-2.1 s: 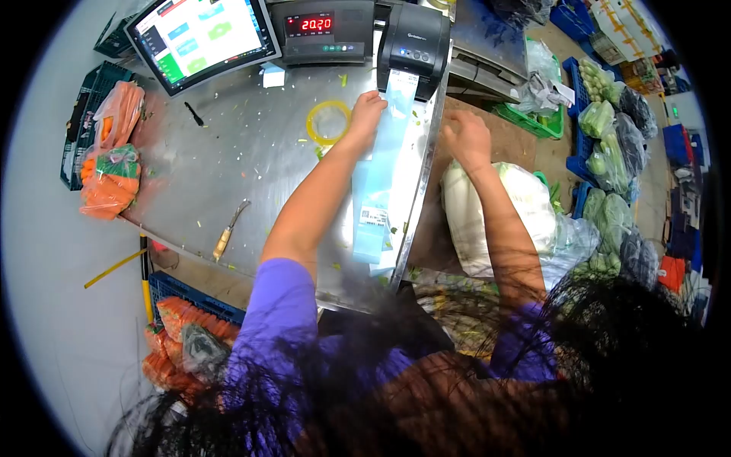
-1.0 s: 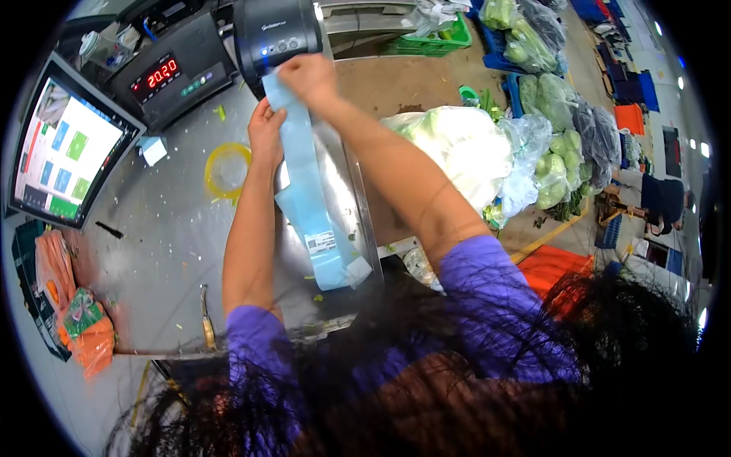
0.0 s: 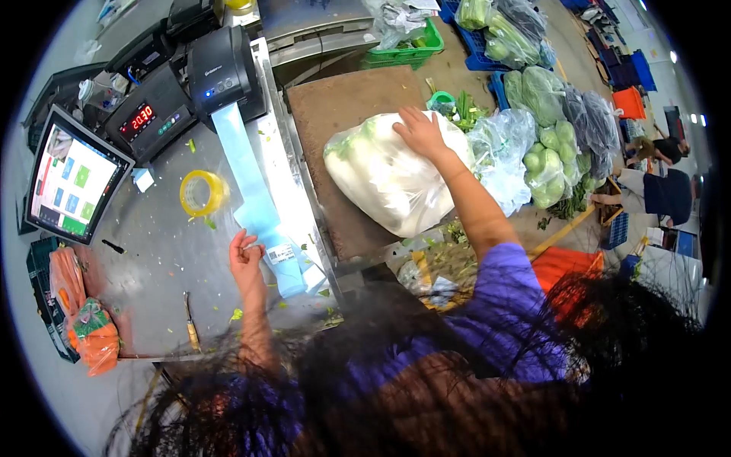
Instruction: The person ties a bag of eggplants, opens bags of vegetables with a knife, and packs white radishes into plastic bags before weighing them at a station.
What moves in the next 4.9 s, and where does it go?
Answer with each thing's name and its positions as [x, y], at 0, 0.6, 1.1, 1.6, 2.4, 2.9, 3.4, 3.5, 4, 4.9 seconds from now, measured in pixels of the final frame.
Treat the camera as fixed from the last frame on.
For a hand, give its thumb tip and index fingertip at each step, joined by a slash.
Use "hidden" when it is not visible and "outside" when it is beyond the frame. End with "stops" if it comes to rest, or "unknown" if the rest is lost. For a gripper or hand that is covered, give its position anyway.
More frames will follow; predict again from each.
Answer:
tied white bag of radishes: [396, 171] [427, 165] [442, 170] [480, 231] [536, 256] [532, 244] [521, 245] [521, 245] hidden hidden
left hand: [255, 248]/[245, 232] [383, 216]/[377, 204] [377, 177]/[370, 172] [442, 225]/[437, 218] [542, 269]/[539, 267] [505, 265]/[498, 264] [509, 262]/[502, 262] [498, 270]/[492, 269] [379, 320]/[375, 315] [262, 379]/[262, 375]
right hand: [402, 127]/[406, 115] [438, 156]/[427, 160] [458, 178]/[446, 180] [494, 245]/[485, 245] [540, 259]/[534, 265] [534, 250]/[531, 254] [531, 253]/[531, 252] [541, 249]/[541, 248] [480, 269]/[477, 269] [255, 370]/[248, 367]

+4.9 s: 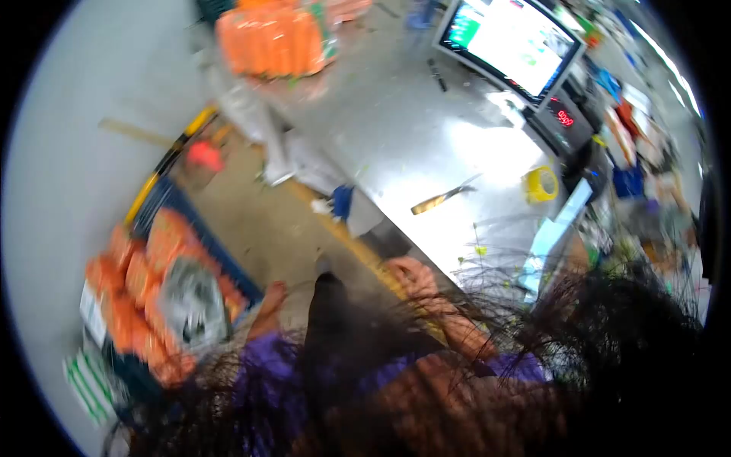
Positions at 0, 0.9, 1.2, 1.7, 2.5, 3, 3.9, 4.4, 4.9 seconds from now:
translucent plastic carrier bag: hidden hidden hidden hidden [398, 325] [450, 375] [435, 351] [453, 372] [475, 431]
left hand: [284, 286]/[285, 282] [273, 120]/[270, 118] [260, 129]/[256, 127] [249, 153]/[243, 146] [344, 348]/[345, 318] [428, 365]/[426, 361] [460, 285]/[459, 300] [446, 392]/[457, 396] [501, 380]/[504, 375]
right hand: [400, 277]/[397, 266] [337, 158]/[334, 138] [340, 165]/[336, 139] [346, 167]/[342, 139] [436, 337]/[445, 327] [471, 382]/[486, 376] [457, 403]/[475, 401] [449, 420]/[464, 409] outside

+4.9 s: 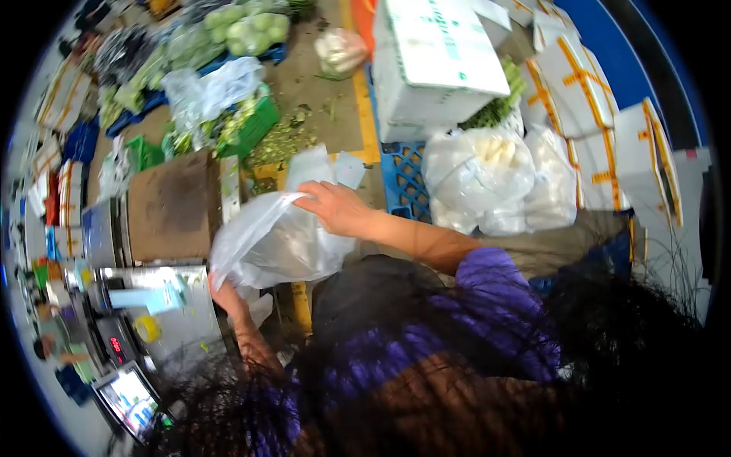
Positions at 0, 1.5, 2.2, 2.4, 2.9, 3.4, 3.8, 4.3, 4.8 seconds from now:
translucent plastic carrier bag: [278, 240] [427, 162] [431, 134] [437, 128] [446, 133] [447, 125] [456, 125] [443, 125] [436, 131]
large open plastic sack of radishes: [477, 179] [477, 179] [477, 179] [477, 179] [477, 172] [479, 187] [480, 168] [476, 162] [476, 162]
white radish: hidden [490, 154] [446, 148] [405, 184] [446, 133] [454, 130] [450, 133] [446, 136] [442, 139]
white radish: hidden hidden hidden hidden hidden hidden hidden [499, 130] [493, 160]
left hand: [223, 274]/[219, 269] [424, 181]/[417, 187] [434, 140]/[432, 139] [435, 134]/[433, 132] [447, 143]/[439, 142] [449, 139]/[441, 135] [452, 136]/[447, 130] [451, 139]/[446, 137] [442, 150]/[439, 147]
right hand: [322, 210]/[299, 203] [485, 157]/[496, 159] [444, 155]/[447, 140] [412, 186]/[409, 179] [498, 161]/[505, 164] [497, 214]/[500, 213] [490, 165]/[485, 173] [495, 145]/[491, 139] [494, 170]/[493, 156]

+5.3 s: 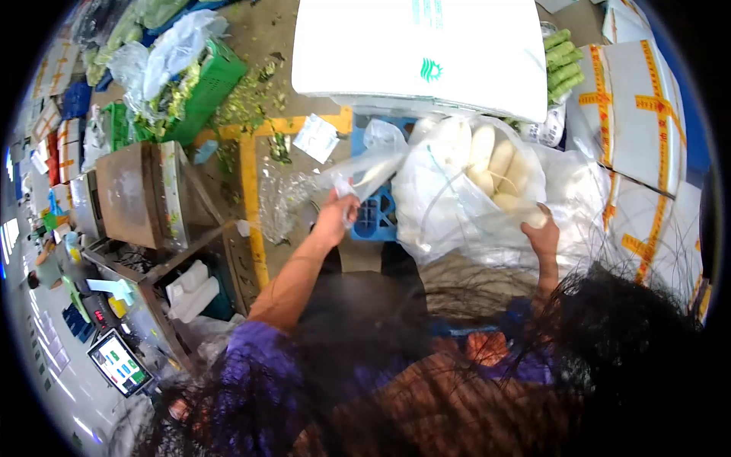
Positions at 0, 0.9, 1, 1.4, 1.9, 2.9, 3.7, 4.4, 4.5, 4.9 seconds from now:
translucent plastic carrier bag: [371, 160] [348, 152] [356, 149] [370, 144] [362, 152] [363, 147] [363, 147] [346, 141] [346, 137] [359, 153]
white radish: [520, 210] [381, 158] [365, 153] [377, 148] [363, 161] hidden hidden hidden hidden hidden
white radish: hidden hidden hidden [497, 153] [520, 202] [376, 147] [376, 152] hidden hidden hidden
white radish with long root: hidden hidden hidden hidden [486, 153] [486, 163] [526, 188] [358, 154] [363, 153] hidden
left hand: [354, 198]/[354, 182] [343, 197]/[349, 180] [350, 203]/[356, 184] [362, 185]/[363, 168] [354, 190]/[356, 171] [366, 193]/[371, 175] [353, 186]/[354, 168] [342, 184]/[348, 168] [349, 186]/[355, 171] [356, 197]/[359, 181]
right hand: [528, 226]/[540, 207] [359, 180]/[365, 172] [361, 189]/[365, 183] [477, 180]/[487, 165] [533, 217]/[550, 205] [488, 139]/[489, 137] [537, 205]/[559, 197] [353, 168]/[372, 153] [365, 164]/[374, 154] [481, 140]/[490, 139]

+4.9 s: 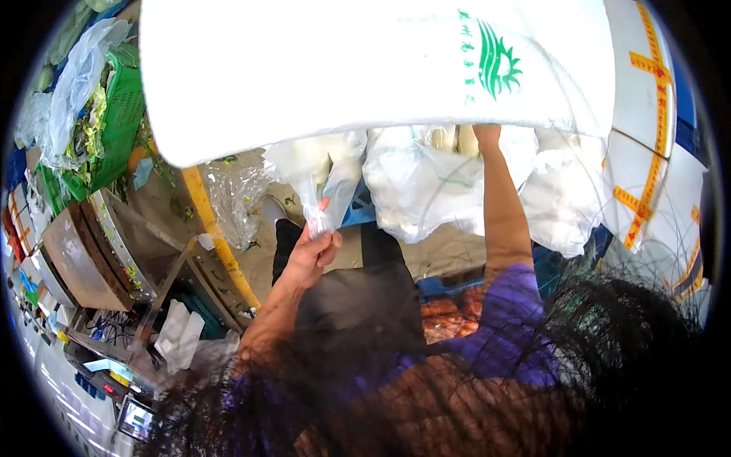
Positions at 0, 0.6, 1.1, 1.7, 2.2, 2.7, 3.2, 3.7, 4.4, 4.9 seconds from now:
translucent plastic carrier bag: [320, 166] [333, 158] [299, 162] [296, 168] [295, 173] [332, 158] [328, 166] [296, 157] [299, 166] [308, 169]
white radish: [469, 139] [525, 155] [340, 158] [317, 159] [310, 166] hidden hidden hidden hidden hidden
white radish: hidden hidden hidden hidden hidden hidden [529, 169] [301, 175] [308, 178] [317, 184]
white radish: hidden hidden [495, 129] [495, 129] [495, 129] [495, 129] [495, 129] [495, 129] [480, 140] [469, 149]
left hand: [331, 234]/[328, 204] [347, 227]/[337, 190] [310, 233]/[303, 196] [256, 240]/[261, 233] [269, 245]/[277, 222] [339, 231]/[339, 207] [304, 231]/[299, 202] [294, 233]/[293, 204] stops
right hand: [471, 107]/[481, 104] [523, 157]/[543, 147] [319, 174]/[339, 148] [364, 158]/[365, 155] [386, 191]/[388, 193] [442, 109]/[453, 95] [529, 183]/[533, 175] [303, 191]/[312, 159] [459, 104]/[466, 103] [462, 156]/[484, 137]

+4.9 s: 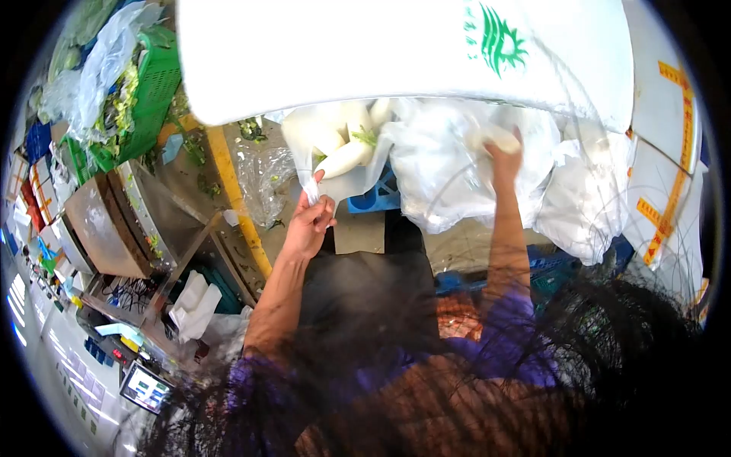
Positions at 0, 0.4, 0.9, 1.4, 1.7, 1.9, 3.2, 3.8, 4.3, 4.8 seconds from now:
translucent plastic carrier bag: [337, 144] [315, 148] [311, 144] [337, 142] [346, 142] [349, 144] [327, 148] [353, 138] [349, 145] [324, 150]
large open plastic sack of radishes: [466, 163] [449, 167] [463, 165] [447, 157] [449, 155] [449, 155] [450, 168] [469, 163] [458, 168] [458, 168]
white radish: [345, 158] [323, 166] [315, 171] [339, 171] [349, 172] [353, 174] [335, 182] [356, 174] [354, 178] [332, 186]
white radish: [493, 139] [516, 214] [531, 217] [500, 176] [519, 210] [519, 210] [475, 189] hidden hidden [617, 310]
left hand: [323, 201]/[322, 176] [308, 201]/[309, 177] [302, 204]/[304, 180] [319, 199]/[317, 176] [327, 200]/[323, 176] [332, 201]/[329, 178] [325, 200]/[323, 179] [340, 191]/[337, 173] [337, 199]/[333, 181] [313, 201]/[310, 181]
right hand: [486, 144]/[508, 128] [514, 221]/[533, 193] [531, 222]/[556, 218] [493, 170]/[498, 163] [516, 161]/[520, 158] [521, 204]/[527, 189] [502, 179]/[498, 171] [541, 188]/[538, 186] [497, 173]/[494, 169] [622, 333]/[628, 331]

